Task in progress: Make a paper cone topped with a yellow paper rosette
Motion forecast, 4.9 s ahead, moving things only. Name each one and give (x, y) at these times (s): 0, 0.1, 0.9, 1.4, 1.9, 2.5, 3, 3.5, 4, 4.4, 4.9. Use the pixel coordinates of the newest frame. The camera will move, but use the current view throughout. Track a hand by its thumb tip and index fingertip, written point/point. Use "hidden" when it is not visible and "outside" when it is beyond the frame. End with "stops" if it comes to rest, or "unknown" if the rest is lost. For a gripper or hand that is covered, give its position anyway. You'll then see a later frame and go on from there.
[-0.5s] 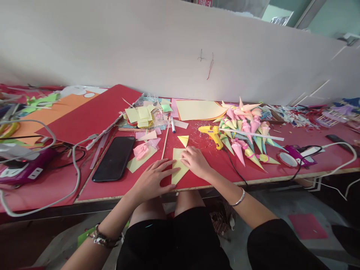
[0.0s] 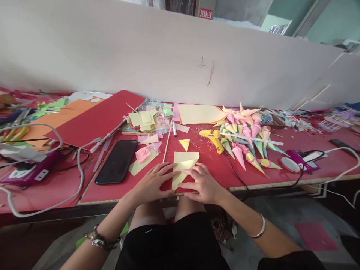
pale yellow folding paper sheet: (183, 167) (184, 166) (186, 168) (187, 171) (187, 179) (184, 178) (183, 177) (186, 176) (184, 177) stops
left hand: (174, 191)/(180, 172) (173, 192)/(180, 172) (181, 192)/(188, 174) (183, 194)/(186, 182) (175, 190)/(185, 188) (174, 189)/(173, 189) (172, 183)/(164, 189) (171, 189)/(188, 185) (153, 193)/(174, 189) (146, 195)/(171, 192) (150, 196)/(169, 192)
right hand: (184, 195)/(178, 186) (189, 189)/(184, 179) (192, 184)/(189, 170) (199, 192)/(190, 177) (196, 192)/(188, 183) (187, 187)/(188, 188) (190, 181)/(196, 186) (189, 181)/(196, 185) (191, 180)/(197, 185) (198, 179)/(198, 177) (181, 199)/(176, 188)

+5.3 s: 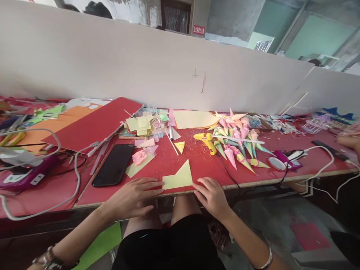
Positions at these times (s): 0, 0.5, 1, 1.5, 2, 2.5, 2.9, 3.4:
pale yellow folding paper sheet: (180, 178) (174, 178) (174, 180) (176, 171) (184, 175) stops
left hand: (150, 205)/(166, 194) (137, 164)/(136, 153) (133, 156)/(117, 145) (175, 182)/(181, 170) (186, 184)/(183, 171) (178, 177)/(180, 166) stops
right hand: (197, 191)/(192, 185) (176, 187)/(172, 174) (178, 187)/(173, 177) (185, 170)/(179, 174) (190, 165)/(186, 167) (190, 166)/(188, 164) (190, 168)/(187, 168) (189, 174)/(190, 168)

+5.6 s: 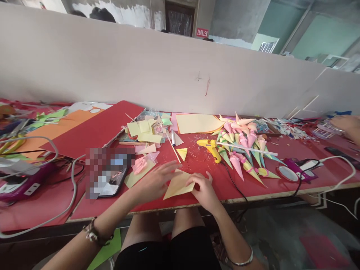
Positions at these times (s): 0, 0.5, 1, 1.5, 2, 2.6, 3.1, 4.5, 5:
pale yellow folding paper sheet: (180, 184) (186, 195) (182, 186) (181, 185) (181, 185) (181, 184) (179, 187) (177, 188) (184, 197)
left hand: (165, 184)/(184, 172) (176, 210)/(188, 191) (172, 198)/(173, 199) (171, 191)/(164, 201) (170, 189)/(165, 196) (172, 196)/(184, 184) (163, 201)/(181, 183) (165, 204)/(181, 183) (179, 188)/(176, 193)
right hand: (192, 186)/(186, 187) (198, 194)/(190, 194) (195, 192)/(191, 194) (193, 183)/(197, 190) (193, 181)/(196, 188) (193, 181)/(195, 187) (189, 185)/(185, 182) (188, 208)/(185, 191) (185, 188)/(183, 190)

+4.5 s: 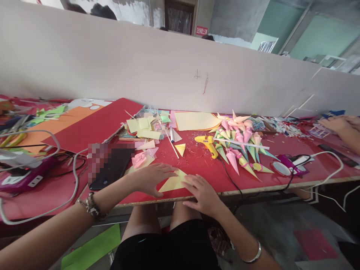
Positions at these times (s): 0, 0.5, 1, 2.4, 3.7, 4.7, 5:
pale yellow folding paper sheet: (175, 181) (181, 188) (187, 179) (175, 183) (172, 178) (178, 169) (181, 164)
left hand: (163, 196)/(178, 177) (176, 180)/(173, 185) (153, 165)/(152, 169) (171, 189)/(175, 171) (164, 180)/(171, 172) (169, 174)/(162, 181) (172, 170)/(164, 173)
right hand: (185, 199)/(182, 184) (181, 179)/(180, 182) (195, 170)/(194, 174) (181, 189)/(178, 176) (184, 187)/(179, 188) (191, 172)/(193, 169) (187, 168)/(186, 169)

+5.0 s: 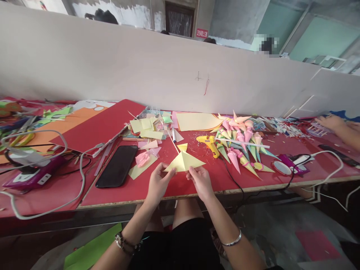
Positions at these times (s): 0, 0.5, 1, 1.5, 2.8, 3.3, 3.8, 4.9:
pale yellow folding paper sheet: (183, 163) (181, 162) (180, 164) (179, 167) (178, 169) (177, 169) (176, 168) (185, 174)
left hand: (175, 168)/(168, 171) (178, 168)/(177, 176) (180, 172)/(179, 173) (180, 173)/(179, 172) (179, 172)/(179, 173) (179, 172)/(177, 178) (177, 170)/(177, 173) (183, 177)/(174, 187)
right hand: (189, 167)/(189, 167) (184, 167)/(183, 170) (182, 169)/(182, 171) (181, 171)/(182, 173) (183, 169)/(183, 168) (189, 165)/(189, 167) (187, 167)/(189, 165) (185, 171)/(192, 179)

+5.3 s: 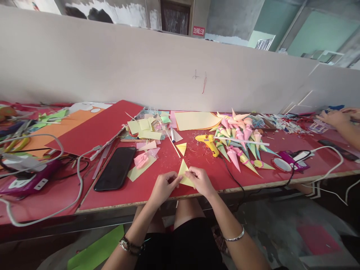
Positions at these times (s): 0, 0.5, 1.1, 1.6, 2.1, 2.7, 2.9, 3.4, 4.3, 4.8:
pale yellow folding paper sheet: (184, 175) (179, 173) (177, 174) (179, 175) (179, 175) (180, 177) stops
left hand: (183, 177)/(176, 188) (178, 174)/(174, 188) (177, 174)/(176, 186) (176, 172)/(174, 188) (176, 173)/(174, 188) (179, 176)/(172, 189) (178, 176)/(172, 189) (179, 178)/(173, 191) stops
right hand: (185, 172)/(192, 180) (181, 178)/(181, 183) (183, 182)/(174, 174) (187, 184)/(176, 174) (186, 184)/(177, 175) (185, 185)/(178, 179) (185, 191)/(177, 180) (183, 181)/(181, 181) (181, 181)/(179, 175) (180, 176)/(187, 185)

